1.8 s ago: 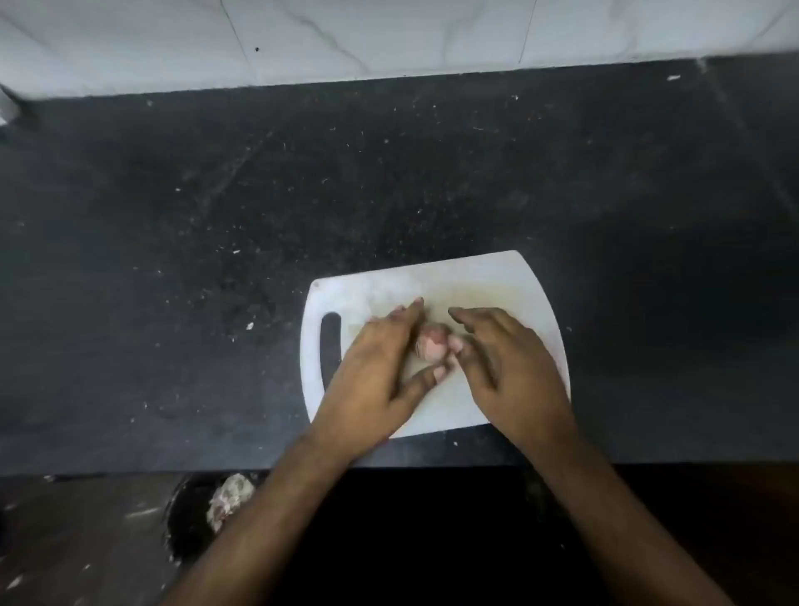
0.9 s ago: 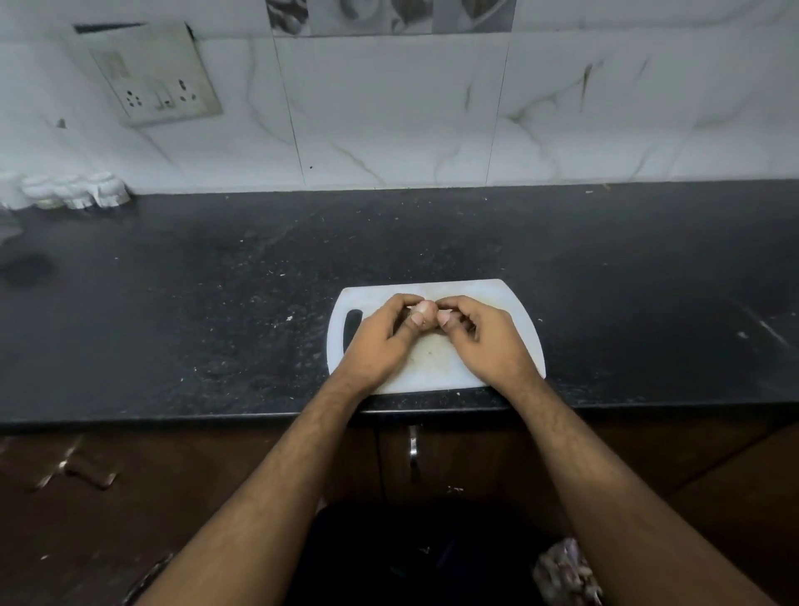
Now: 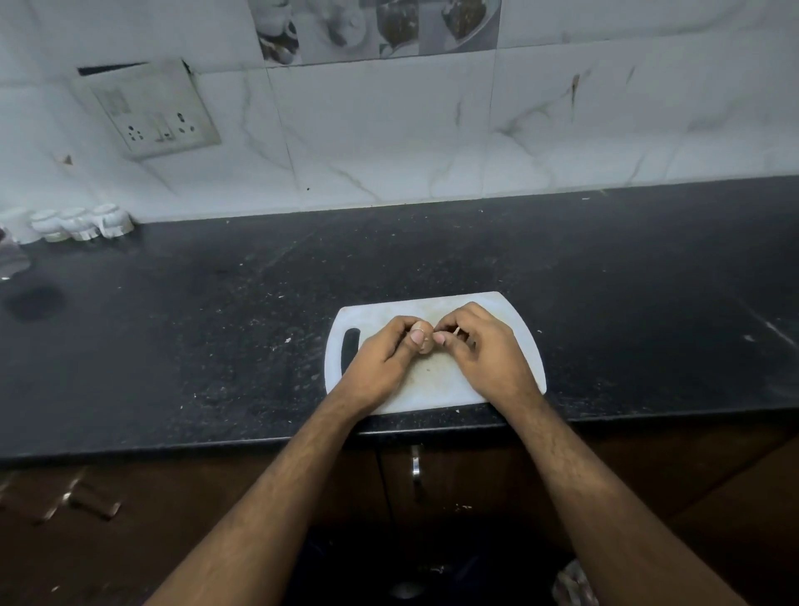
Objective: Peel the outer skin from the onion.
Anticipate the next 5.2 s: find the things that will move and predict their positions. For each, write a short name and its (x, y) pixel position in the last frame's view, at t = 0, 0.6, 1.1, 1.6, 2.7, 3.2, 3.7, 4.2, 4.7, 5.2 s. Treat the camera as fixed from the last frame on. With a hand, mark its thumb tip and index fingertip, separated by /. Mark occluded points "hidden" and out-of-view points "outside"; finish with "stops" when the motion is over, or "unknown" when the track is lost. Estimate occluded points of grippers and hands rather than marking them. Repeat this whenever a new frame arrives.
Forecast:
small red onion: (422, 336) (424, 339) (421, 339) (410, 330) (417, 325) (417, 328) (421, 328) (421, 336) (407, 324) (414, 331)
left hand: (420, 329)/(428, 334) (415, 326)/(431, 328) (412, 326)/(430, 330) (394, 317)/(417, 321) (432, 336)/(429, 321) (422, 343)/(418, 315) (419, 326)/(426, 321) (417, 322)/(427, 341) (396, 314)/(415, 337) (416, 316)/(413, 332)
right hand: (436, 334)/(437, 333) (439, 333)/(436, 338) (433, 345)/(426, 346) (465, 309)/(463, 319) (437, 331)/(440, 332) (444, 325)/(441, 328) (423, 345)/(429, 316) (438, 332)/(441, 332) (436, 331)/(432, 325) (433, 338)/(431, 330)

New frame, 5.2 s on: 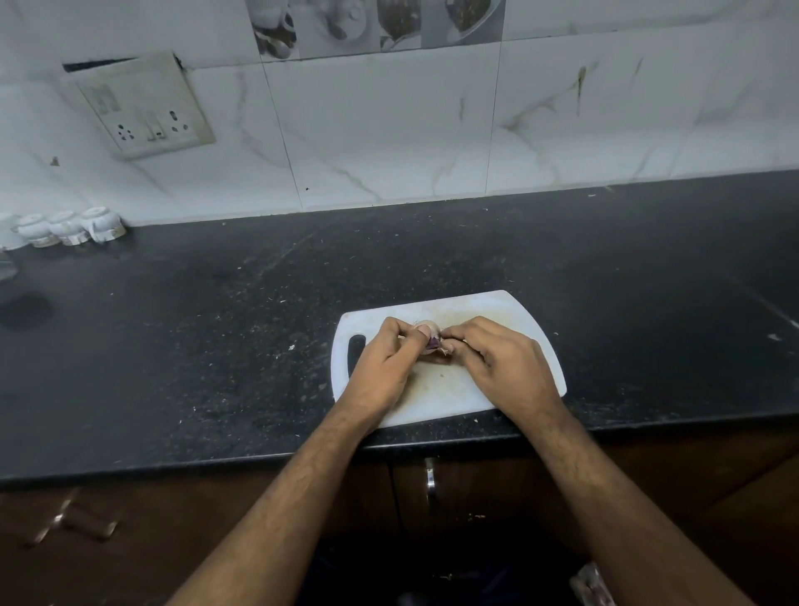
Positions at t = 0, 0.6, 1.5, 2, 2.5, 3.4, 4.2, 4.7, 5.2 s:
small red onion: (427, 336) (430, 340) (432, 334) (431, 335) (434, 342) (435, 342) (440, 348) (430, 339) (434, 346)
left hand: (431, 320)/(425, 337) (435, 332)/(422, 346) (422, 325)/(432, 334) (447, 343)/(444, 329) (445, 351)/(443, 332) (438, 344)/(441, 322) (440, 349)/(449, 328) (424, 338)/(438, 323) (434, 356)/(431, 335)
right hand: (448, 343)/(444, 334) (451, 342)/(445, 337) (469, 330)/(453, 309) (454, 336)/(449, 329) (457, 337)/(450, 329) (454, 344)/(453, 340) (457, 350)/(468, 356) (476, 330)/(465, 318) (452, 341)/(451, 339)

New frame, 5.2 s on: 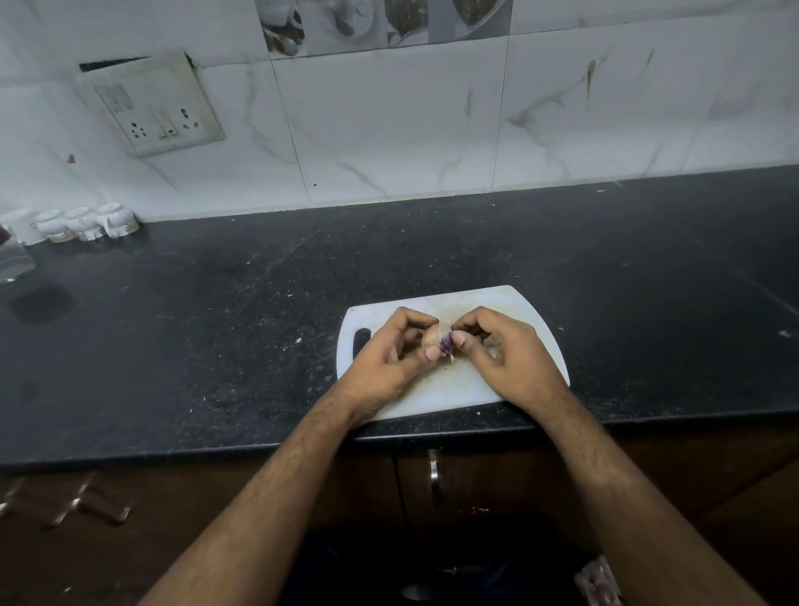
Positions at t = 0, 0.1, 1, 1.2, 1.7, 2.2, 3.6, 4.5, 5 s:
left hand: (438, 350)/(435, 329) (438, 352)/(434, 330) (438, 360)/(437, 335) (437, 357)/(435, 333) (434, 355)/(435, 330) (420, 340)/(435, 320) (426, 342)/(440, 323) stops
right hand: (456, 334)/(455, 332) (456, 338)/(453, 332) (456, 344)/(455, 335) (456, 339)/(457, 333) (454, 339)/(458, 334) (477, 318)/(470, 310) (467, 328)/(466, 323) (456, 334)/(453, 338) (464, 335)/(463, 336)

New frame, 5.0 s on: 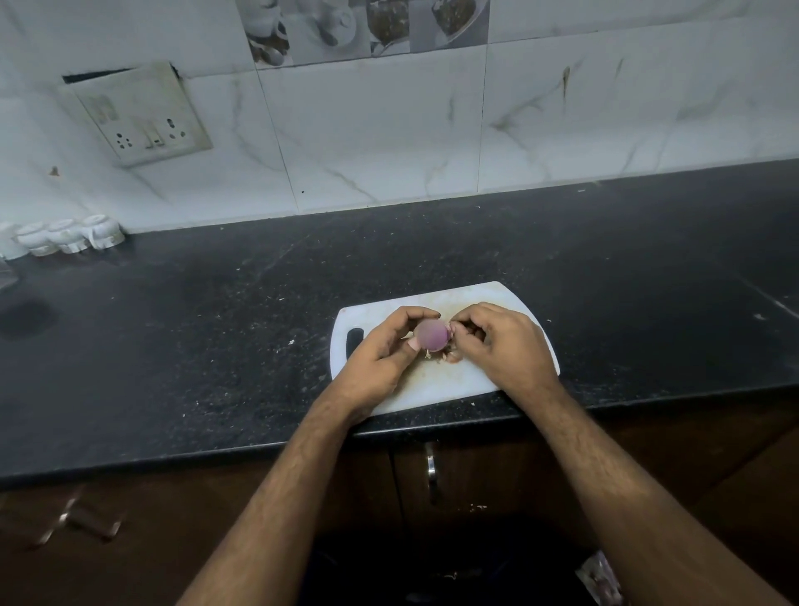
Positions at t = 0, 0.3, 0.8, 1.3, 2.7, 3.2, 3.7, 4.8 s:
left hand: (417, 340)/(435, 319) (414, 336)/(426, 313) (423, 354)/(426, 318) (422, 358)/(430, 325) (418, 366)/(426, 329) (441, 355)/(437, 327) (427, 348)/(421, 327) (421, 343)/(422, 326)
right hand: (455, 329)/(454, 329) (454, 323)/(446, 308) (444, 330)/(444, 329) (447, 335)/(448, 332) (453, 329)/(456, 326) (447, 330)/(451, 330) (456, 324)/(461, 325) (448, 328)/(463, 341)

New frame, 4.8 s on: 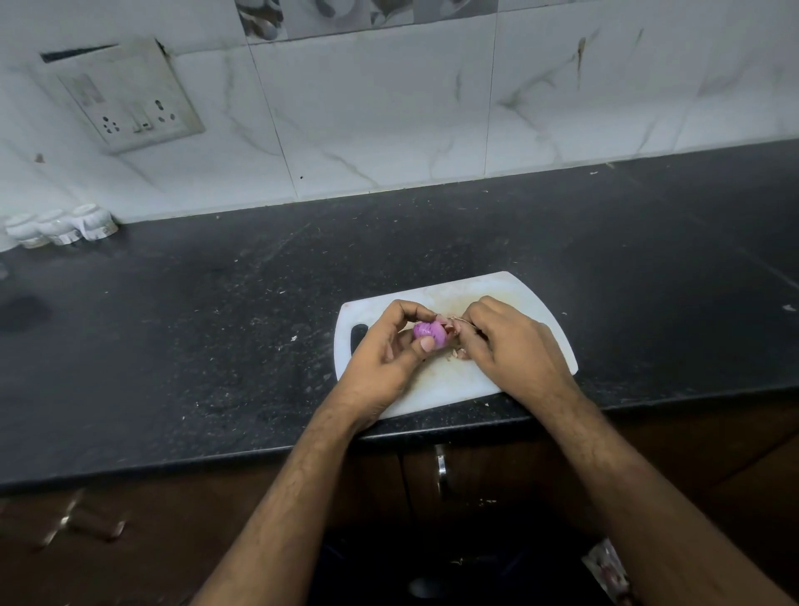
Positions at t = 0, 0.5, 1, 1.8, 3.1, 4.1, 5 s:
left hand: (431, 341)/(432, 322) (423, 324)/(428, 315) (436, 331)/(435, 325) (428, 333)/(429, 321) stops
right hand: (460, 324)/(475, 338) (449, 327)/(454, 295) (447, 340)/(446, 321) (451, 337)/(449, 321) (453, 332)/(456, 327) (457, 322)/(452, 314) (448, 338)/(451, 327)

